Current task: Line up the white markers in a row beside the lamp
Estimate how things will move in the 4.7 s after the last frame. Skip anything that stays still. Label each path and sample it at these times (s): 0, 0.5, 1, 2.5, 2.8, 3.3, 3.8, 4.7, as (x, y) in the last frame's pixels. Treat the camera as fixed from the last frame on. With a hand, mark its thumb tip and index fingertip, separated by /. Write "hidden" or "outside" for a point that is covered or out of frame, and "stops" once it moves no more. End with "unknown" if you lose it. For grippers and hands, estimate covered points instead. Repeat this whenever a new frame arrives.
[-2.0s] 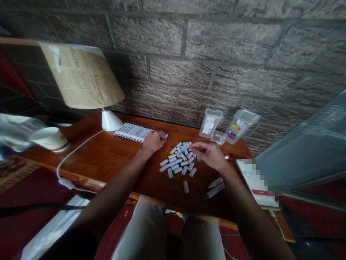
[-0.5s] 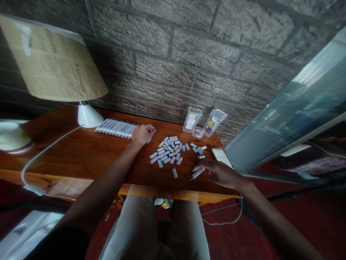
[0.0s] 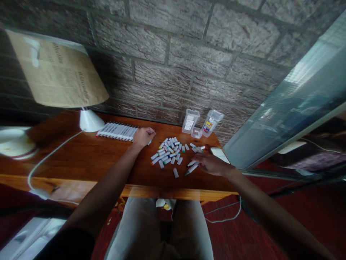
white marker: (192, 163) (191, 162) (193, 162) (175, 130) (176, 134) (164, 132) (159, 135) (159, 137)
left hand: (154, 134)/(154, 135) (154, 133)/(154, 134) (155, 134)/(155, 135) (170, 145)/(168, 141) (169, 141)/(170, 140) (160, 136)/(159, 135) (154, 140)/(155, 136) (156, 137)/(153, 136)
right hand: (199, 165)/(190, 163) (198, 165)/(190, 163) (197, 162)/(191, 162) (170, 138)/(169, 138) (171, 137)/(169, 137) (173, 136)/(171, 135) (175, 134)/(173, 137) (174, 136)/(172, 141)

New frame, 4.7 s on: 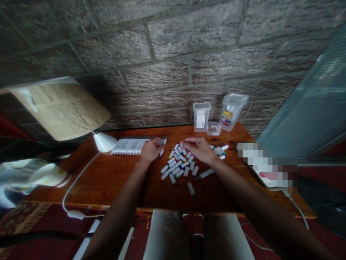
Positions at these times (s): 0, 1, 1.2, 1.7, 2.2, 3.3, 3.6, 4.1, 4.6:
white marker: (205, 174) (202, 176) (211, 172) (185, 151) (178, 150) (178, 148) (177, 146) (166, 145) (169, 145)
left hand: (165, 145)/(162, 143) (165, 143)/(163, 143) (164, 141)/(163, 142) (169, 142)/(170, 144) (175, 154)/(176, 154) (176, 153)/(178, 150) (176, 151)/(177, 147) (169, 147)/(166, 146) (169, 149)/(165, 149)
right hand: (180, 144)/(181, 148) (207, 180)/(207, 178) (203, 178)/(205, 175) (183, 145)/(182, 146) (180, 150)/(177, 146) (179, 147)/(177, 142) (179, 146)/(179, 144) (187, 135)/(188, 136) (189, 133)/(189, 134)

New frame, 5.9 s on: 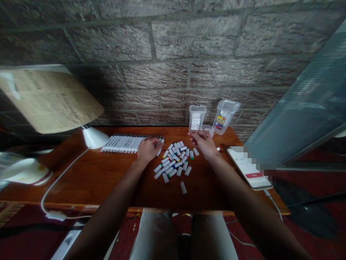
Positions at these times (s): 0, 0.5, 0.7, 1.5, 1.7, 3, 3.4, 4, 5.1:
right hand: (189, 131)/(189, 134) (183, 136)/(183, 140) stops

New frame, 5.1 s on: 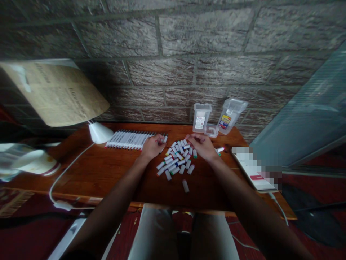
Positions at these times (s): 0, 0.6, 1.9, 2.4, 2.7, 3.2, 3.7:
right hand: (186, 135)/(186, 140) (186, 135)/(186, 140) (200, 142)/(199, 139) (238, 158)/(236, 152) (256, 165)/(253, 156) (248, 162)/(248, 153) (270, 180)/(267, 169)

